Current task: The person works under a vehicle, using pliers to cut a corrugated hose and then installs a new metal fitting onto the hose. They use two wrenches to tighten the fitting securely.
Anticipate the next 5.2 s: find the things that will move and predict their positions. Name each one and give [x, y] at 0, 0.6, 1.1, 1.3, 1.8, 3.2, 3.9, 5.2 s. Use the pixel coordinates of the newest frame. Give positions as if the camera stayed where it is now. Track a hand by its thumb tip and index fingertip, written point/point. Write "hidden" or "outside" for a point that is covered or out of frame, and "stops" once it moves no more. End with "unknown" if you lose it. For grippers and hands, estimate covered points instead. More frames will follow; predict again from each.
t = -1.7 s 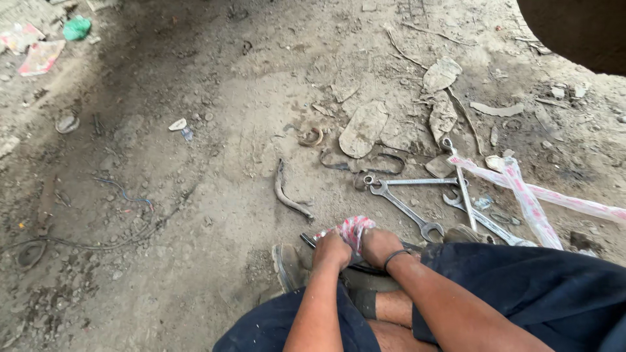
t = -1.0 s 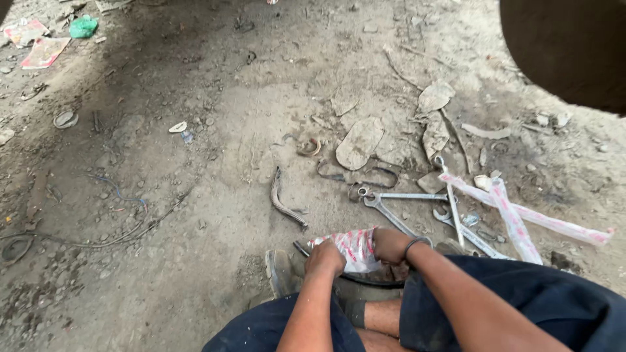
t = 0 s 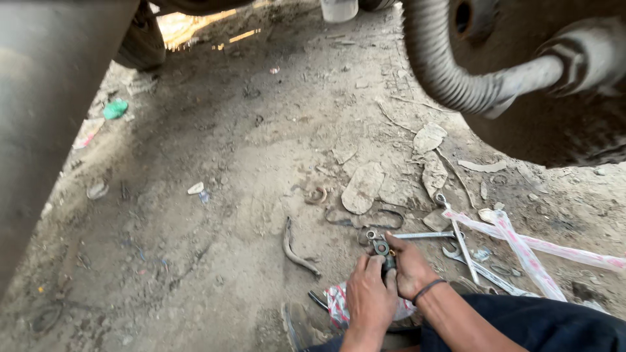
threaded steel hose fitting: [387, 260] [381, 273] [381, 268] [378, 270] [375, 218] [342, 131] [319, 120] [377, 256]
steel hex nut: [379, 246] [365, 257] [360, 255] [354, 253] [351, 191] [317, 61] hidden hidden
small brass tube insert: hidden hidden hidden hidden [364, 205] [337, 101] hidden hidden
dusty hose with cut end: hidden outside outside outside outside [174, 39] [173, 41] [194, 50]
left hand: [393, 273]/[382, 261] [374, 266]/[360, 244] [366, 257]/[359, 245] [361, 254]/[353, 242] [282, 151]/[262, 113] [240, 67]/[254, 36] [259, 83]/[255, 14] [282, 90]/[283, 38]
right hand: [385, 234]/[374, 250] [368, 241]/[362, 251] [372, 243]/[363, 247] [367, 242]/[362, 249] [363, 180]/[352, 194] [349, 40]/[321, 72] [298, 20]/[273, 53] [376, 245]/[370, 243]

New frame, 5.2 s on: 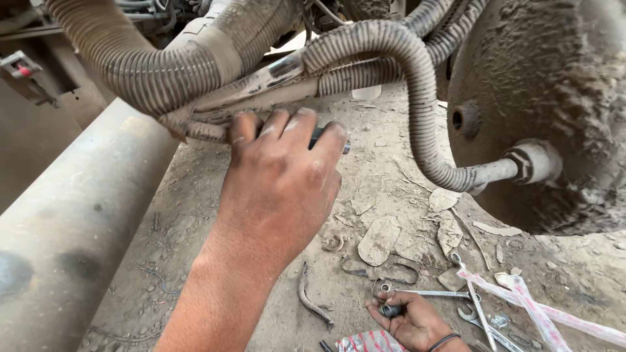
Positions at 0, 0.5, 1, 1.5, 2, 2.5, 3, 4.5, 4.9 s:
threaded steel hose fitting: [390, 310] [408, 298] [410, 298] [414, 305] [418, 314] [428, 297] [429, 298] [394, 289] [402, 299]
small brass tube insert: hidden [397, 289] [398, 289] [405, 294] [407, 298] [412, 292] [417, 286] [396, 274] [397, 285]
dusty hose with cut end: [269, 137] [270, 146] [267, 148] [261, 149] [264, 151] [252, 151] [246, 154] [258, 151] [251, 153]
left hand: [327, 168]/[331, 136] [324, 170]/[330, 144] [322, 172]/[329, 150] [320, 174]/[330, 146] [320, 175]/[330, 149] [321, 172]/[325, 153] [315, 174]/[321, 152] [326, 176]/[327, 154] [323, 169]/[323, 151]
right hand: [390, 299]/[384, 296] [408, 267]/[392, 276] [412, 276]/[397, 278] [415, 264]/[389, 279] [434, 267]/[386, 287] [428, 267]/[412, 273] [441, 273]/[418, 277] [411, 283]/[394, 267] [403, 276]/[391, 269]

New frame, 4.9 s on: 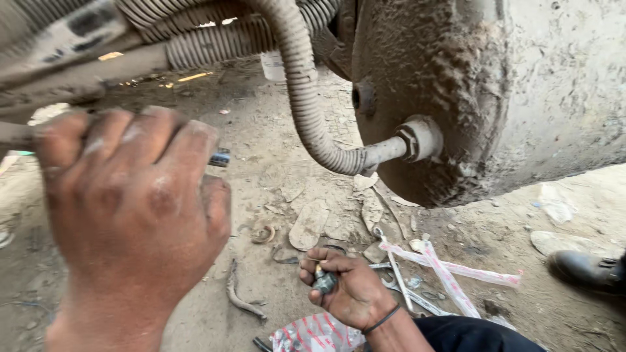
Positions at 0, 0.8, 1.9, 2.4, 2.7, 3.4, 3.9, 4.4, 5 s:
threaded steel hose fitting: [324, 283] [323, 284] [330, 276] [311, 266] [291, 232] [266, 192] [257, 183] [246, 194] [248, 189]
dusty hose with cut end: [108, 145] [122, 141] [124, 143] [125, 138] [131, 138] [119, 136] [123, 132] [129, 133] [133, 129]
left hand: [205, 158]/[202, 137] [206, 162]/[212, 137] [209, 169]/[212, 138] [196, 167]/[209, 129] [197, 167]/[209, 132] [189, 163]/[207, 126] [195, 155]/[204, 109] [208, 158]/[208, 145] [218, 157]/[213, 127]
right hand: [324, 260]/[313, 255] [322, 272]/[306, 259] [331, 245]/[318, 261] [303, 236]/[291, 243] [282, 196]/[260, 196] [258, 146]/[247, 147] [248, 137]/[238, 143] [241, 141]/[232, 151] [242, 118]/[222, 155]

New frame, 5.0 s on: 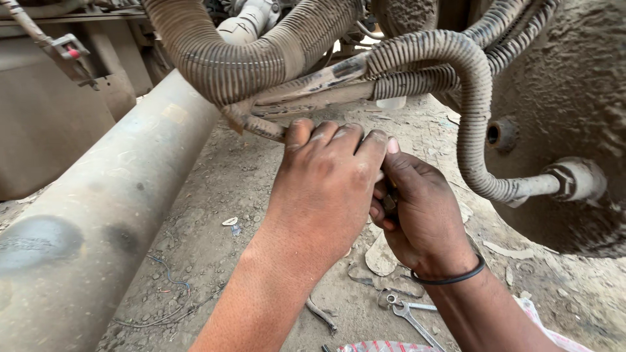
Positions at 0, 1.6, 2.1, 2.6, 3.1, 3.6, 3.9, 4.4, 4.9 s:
threaded steel hose fitting: [389, 201] hidden hidden hidden hidden hidden [421, 213] hidden hidden
small brass tube insert: hidden hidden hidden hidden hidden [387, 183] [383, 184] [384, 173] [382, 168]
dusty hose with cut end: [318, 142] hidden hidden hidden [310, 150] [313, 152] [302, 153] [310, 148] [307, 144]
right hand: [396, 143]/[373, 170] outside outside [496, 281]/[498, 301] [380, 221]/[366, 209] [395, 194]/[387, 178] [392, 192]/[382, 181] [391, 183]/[387, 171] [389, 176]/[384, 163]

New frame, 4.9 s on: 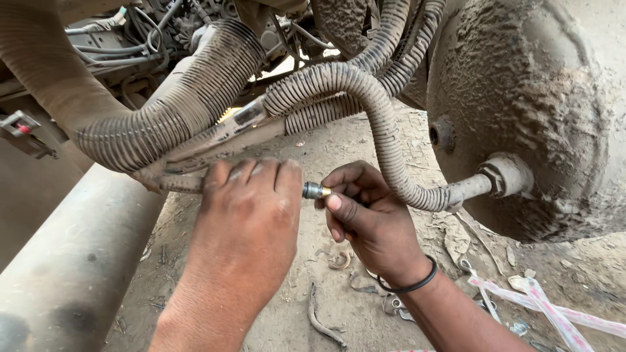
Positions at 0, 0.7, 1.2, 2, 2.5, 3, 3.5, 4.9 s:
threaded steel hose fitting: hidden hidden [363, 248] [344, 173] [343, 171] [340, 171] [341, 167] [343, 165]
steel hex nut: hidden hidden hidden [308, 168] [312, 167] [332, 170] [333, 166] [340, 163]
dusty hose with cut end: [240, 186] [245, 193] [243, 177] [229, 172] [230, 171] [241, 173] [244, 170] [240, 168]
left hand: [278, 195]/[287, 179] [276, 210]/[293, 198] [273, 193]/[288, 172] [260, 178]/[272, 179] [271, 180]/[275, 183] [291, 175]/[305, 153] [286, 171]/[298, 143] [292, 184]/[297, 187]
right hand: [332, 199]/[328, 185] [325, 209]/[309, 192] [351, 216]/[346, 230] [344, 186]/[337, 159] [340, 190]/[333, 161] [337, 188]/[331, 158] [338, 185]/[330, 156] [332, 181]/[328, 160]

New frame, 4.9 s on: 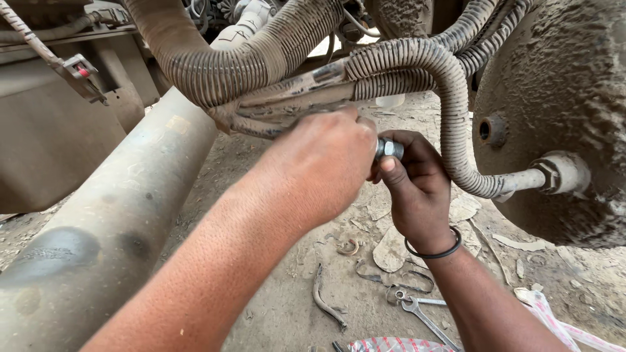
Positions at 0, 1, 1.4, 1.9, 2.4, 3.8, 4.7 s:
threaded steel hose fitting: [389, 149] [390, 140] [412, 122] stops
steel hex nut: [378, 149] [372, 139] [373, 119] stops
dusty hose with cut end: [298, 135] [290, 129] [260, 124] stops
open-ended steel wrench: [432, 326] [432, 326] [432, 326] [432, 326] [421, 311] [367, 296] [373, 294]
large open-ended steel wrench: hidden hidden outside outside outside [507, 349] [529, 306]
left hand: [348, 156]/[349, 160] [340, 140]/[354, 116] [350, 237]/[348, 208] outside [404, 337]/[401, 325] [374, 311]/[378, 308] [380, 307]/[385, 307]
right hand: [384, 159]/[379, 140] [393, 208]/[377, 201] [531, 318]/[542, 319] [493, 306]/[501, 296] [437, 334]/[438, 330] [504, 340]/[509, 339] [492, 306]/[494, 302]

